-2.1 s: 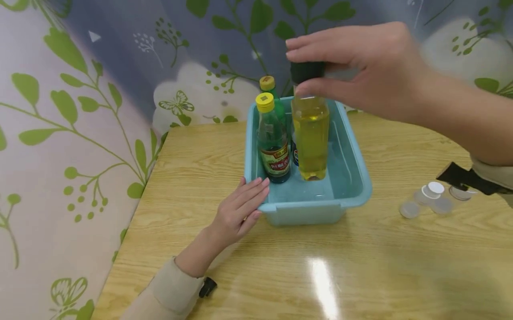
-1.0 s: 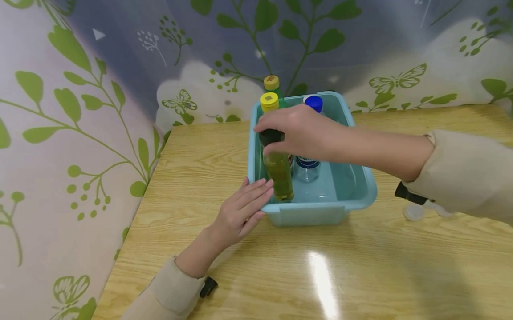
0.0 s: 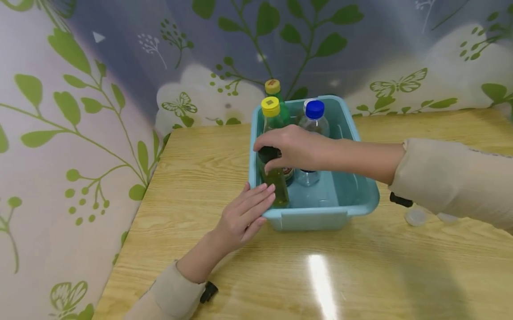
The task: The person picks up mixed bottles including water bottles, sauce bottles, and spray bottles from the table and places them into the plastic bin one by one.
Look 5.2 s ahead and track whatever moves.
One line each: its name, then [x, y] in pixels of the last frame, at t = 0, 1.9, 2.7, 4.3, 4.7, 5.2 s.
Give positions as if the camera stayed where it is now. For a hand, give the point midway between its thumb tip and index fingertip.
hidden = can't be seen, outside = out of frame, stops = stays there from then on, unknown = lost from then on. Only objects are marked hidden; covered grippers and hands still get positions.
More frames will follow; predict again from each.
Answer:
small clear bottle with narrow white cap: [449, 217] [449, 217] [449, 217] [449, 217] [449, 217] [484, 211]
right hand: [261, 162] [336, 168] [394, 183] unknown

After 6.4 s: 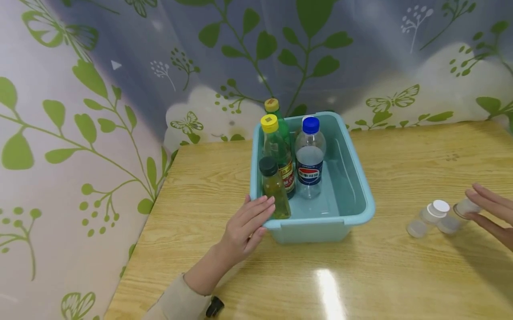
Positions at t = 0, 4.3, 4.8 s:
small clear bottle with narrow white cap: [459, 215] hidden [329, 164]

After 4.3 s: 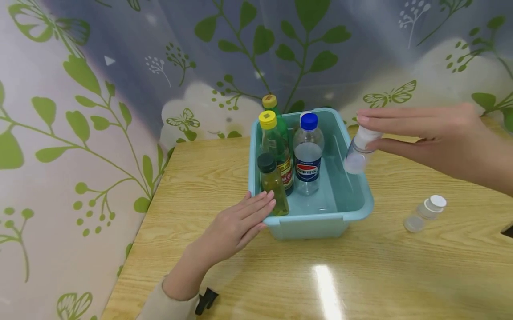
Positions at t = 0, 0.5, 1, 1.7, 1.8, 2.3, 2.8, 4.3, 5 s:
small clear bottle with narrow white cap: hidden [329, 159] [304, 165] [298, 182] [299, 186] [294, 194] stops

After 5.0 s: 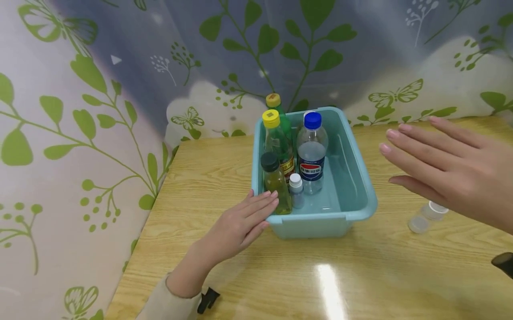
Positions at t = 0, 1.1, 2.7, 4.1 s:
small clear bottle with wide white cap: [428, 216] [428, 216] [424, 213] [435, 189]
right hand: [384, 165] [434, 185] [438, 211] [444, 167]

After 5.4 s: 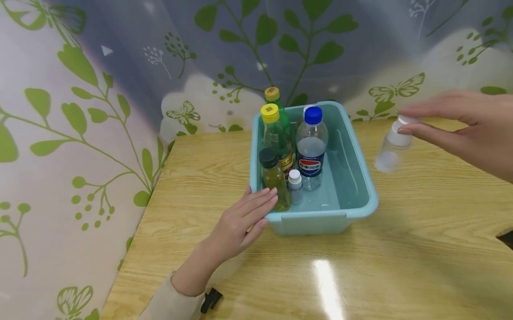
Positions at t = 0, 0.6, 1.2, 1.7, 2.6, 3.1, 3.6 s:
small clear bottle with wide white cap: [395, 146] [351, 152] [327, 175] [319, 185] [311, 188] stops
right hand: [399, 127] [344, 136] [319, 168] [317, 181] stops

